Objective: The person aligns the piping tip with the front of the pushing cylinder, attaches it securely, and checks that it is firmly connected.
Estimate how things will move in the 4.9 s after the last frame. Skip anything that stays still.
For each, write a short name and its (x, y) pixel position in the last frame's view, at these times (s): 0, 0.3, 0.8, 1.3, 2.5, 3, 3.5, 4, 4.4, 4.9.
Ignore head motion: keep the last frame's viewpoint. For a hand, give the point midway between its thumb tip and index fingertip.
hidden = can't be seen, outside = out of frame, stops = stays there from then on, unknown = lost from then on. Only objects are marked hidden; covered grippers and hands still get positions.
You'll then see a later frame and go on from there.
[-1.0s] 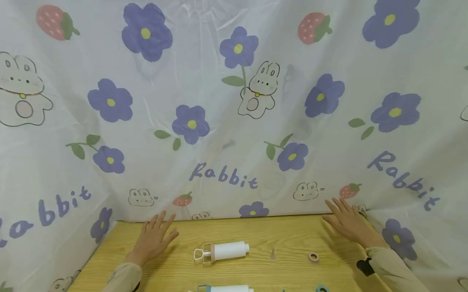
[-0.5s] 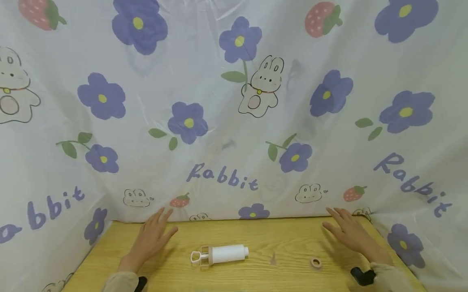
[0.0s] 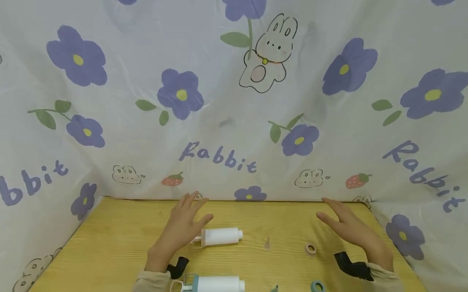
white piping cylinder with pink collar: (220, 236) (220, 236) (220, 236) (220, 236) (220, 236) (220, 240) (219, 242) (226, 240) (236, 210) (239, 216)
pink piping tip: (267, 243) (267, 243) hidden hidden (267, 216) hidden hidden hidden hidden (279, 216)
pink coupler ring: (311, 249) (311, 249) (307, 246) (303, 244) (259, 214) (269, 204) (277, 204) (272, 209) (270, 213) (270, 216)
left hand: (206, 206) (239, 223) (266, 236) (262, 241) (249, 209) (251, 212) (199, 243) (211, 236) (218, 212) (219, 215)
right hand: (310, 206) (289, 218) (289, 234) (292, 247) (251, 208) (261, 199) (267, 200) (261, 206) (260, 210) (259, 213)

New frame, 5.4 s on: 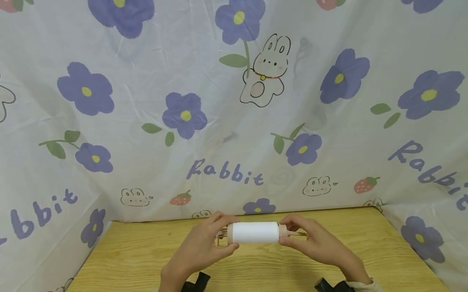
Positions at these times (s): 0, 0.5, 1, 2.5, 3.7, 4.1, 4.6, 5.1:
white piping cylinder with pink collar: (253, 233) (255, 235) (255, 235) (256, 236) (255, 257) (260, 259) (258, 255) (258, 255)
pink piping tip: (294, 234) (295, 233) (296, 233) (295, 234) (285, 254) stops
pink coupler ring: (283, 233) (285, 233) (286, 233) (285, 234) (277, 255) stops
blue piping tip: hidden hidden hidden hidden hidden outside (277, 280) (259, 258)
blue coupler ring: hidden hidden hidden hidden hidden outside outside (307, 270)
left hand: (233, 232) (235, 233) (234, 234) (236, 236) (226, 243) (249, 258) unknown
right hand: (271, 230) (274, 233) (275, 233) (276, 233) (274, 248) (308, 271) unknown

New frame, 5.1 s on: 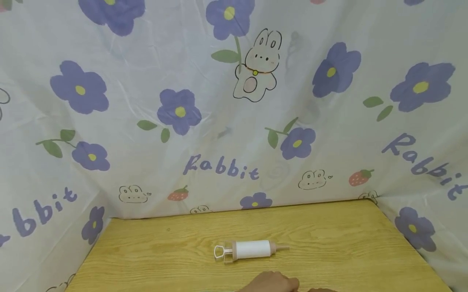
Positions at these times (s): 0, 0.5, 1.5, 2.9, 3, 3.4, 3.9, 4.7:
white piping cylinder with blue collar: hidden hidden hidden hidden hidden (241, 255) (251, 251) (249, 248)
blue piping tip: (255, 250) (238, 230) (255, 246) (287, 246) (288, 245) (296, 246) (300, 251) hidden
blue coupler ring: (301, 261) (273, 234) (266, 243) (276, 242) (277, 240) (284, 243) (285, 250) outside
left hand: (283, 291) (233, 234) (250, 246) unknown
right hand: outside (263, 238) (254, 243) (264, 239) (266, 238) (273, 243) (274, 249) (284, 271)

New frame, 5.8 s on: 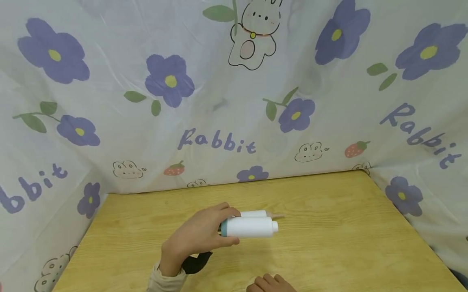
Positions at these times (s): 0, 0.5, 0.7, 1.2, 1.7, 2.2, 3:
white piping cylinder with blue collar: (249, 227) (244, 225) (238, 222) (238, 224) (239, 224) (244, 224) (249, 228)
blue piping tip: hidden hidden (259, 268) (283, 221) (284, 223) (291, 225) (298, 227)
blue coupler ring: (264, 291) (250, 280) (244, 275) (271, 222) (273, 222) (276, 223) (280, 228)
left hand: (235, 230) (230, 228) (225, 224) (224, 226) (227, 226) (231, 226) (236, 228)

